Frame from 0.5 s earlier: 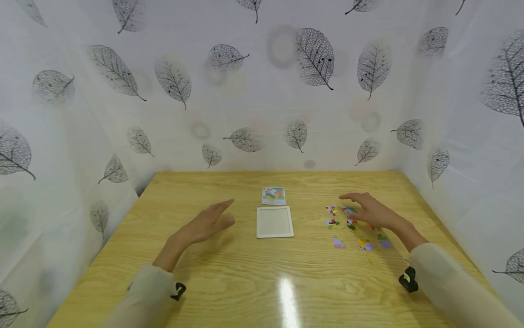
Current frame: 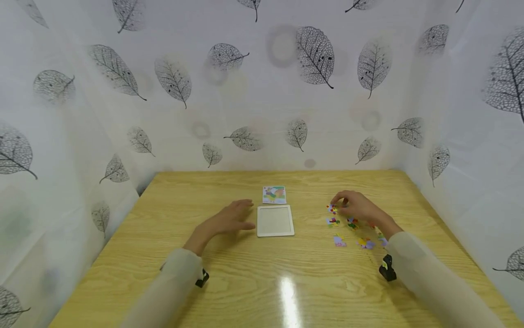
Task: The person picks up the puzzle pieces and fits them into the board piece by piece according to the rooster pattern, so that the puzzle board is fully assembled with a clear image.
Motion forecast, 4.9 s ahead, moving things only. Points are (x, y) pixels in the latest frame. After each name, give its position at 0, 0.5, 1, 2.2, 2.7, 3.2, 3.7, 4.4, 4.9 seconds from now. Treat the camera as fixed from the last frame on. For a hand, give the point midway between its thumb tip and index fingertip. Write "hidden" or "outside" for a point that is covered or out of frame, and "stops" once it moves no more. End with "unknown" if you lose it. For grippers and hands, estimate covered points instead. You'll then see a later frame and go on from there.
purple and yellow puzzle piece: (332, 209) (331, 210) (323, 209) (274, 215) (268, 214) stops
left hand: (252, 214) (260, 222) (260, 223) unknown
right hand: (335, 208) (333, 210) (325, 210) (276, 216) (272, 215) (269, 214) (276, 205) (318, 200) (345, 203)

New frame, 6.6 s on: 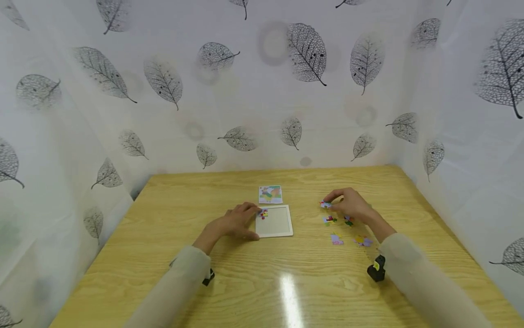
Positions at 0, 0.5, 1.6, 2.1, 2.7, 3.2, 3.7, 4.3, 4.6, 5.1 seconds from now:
light blue puzzle piece: (326, 205) (303, 205) (273, 213) stops
right hand: (327, 206) (304, 206) (274, 213) (274, 214) (282, 205) (310, 197) (333, 199) (357, 199) (364, 203) (366, 207)

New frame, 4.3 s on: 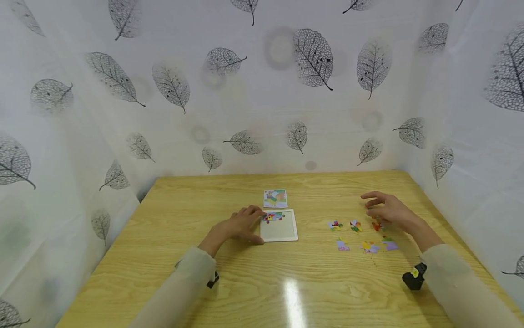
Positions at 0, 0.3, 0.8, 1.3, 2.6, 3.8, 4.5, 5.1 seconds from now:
red and green corner puzzle piece: (373, 212) (373, 212) (373, 213) (363, 211) (303, 213) (285, 216) stops
right hand: (364, 204) (371, 208) (372, 213) (362, 209) (303, 210) (287, 217) (300, 212) (322, 216)

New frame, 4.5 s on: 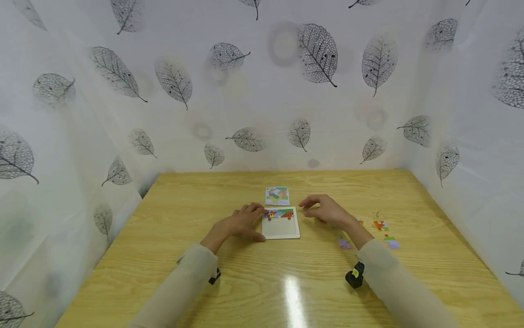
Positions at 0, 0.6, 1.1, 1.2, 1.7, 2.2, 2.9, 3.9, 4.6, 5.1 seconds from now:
multicolored edge puzzle piece: (337, 223) (337, 223) (337, 223) (337, 223) (336, 223) (325, 222) (298, 221) (271, 223) stops
right hand: (302, 210) (325, 215) (336, 222) (337, 223) (337, 226) (326, 222) (298, 224) (272, 225) stops

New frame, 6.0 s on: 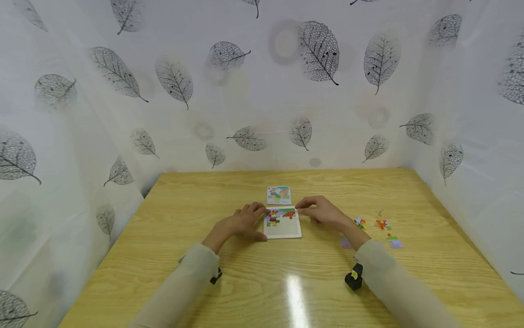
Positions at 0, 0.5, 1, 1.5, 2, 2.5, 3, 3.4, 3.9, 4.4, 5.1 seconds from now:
green multicolored puzzle piece: (360, 222) (360, 222) (360, 222) (360, 222) (360, 223) (352, 221) (328, 219) (310, 219) (295, 220) (280, 222) (280, 221)
right hand: (298, 210) (323, 207) (343, 211) (359, 219) (359, 224) (351, 221) (328, 220) (310, 219) (294, 220) (281, 223) (281, 224)

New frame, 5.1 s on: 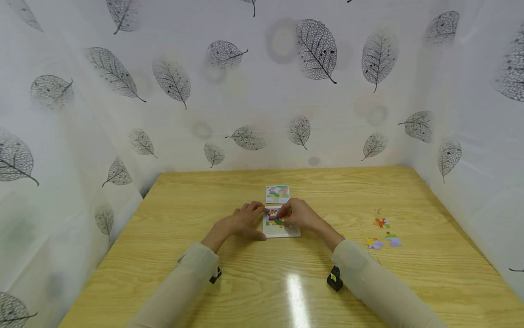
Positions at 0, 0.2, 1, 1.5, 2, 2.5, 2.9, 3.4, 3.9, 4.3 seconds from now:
right hand: (280, 223) (280, 223) (297, 210) (319, 213) (346, 211) (370, 213) (380, 217) (381, 221) (379, 223) (374, 222)

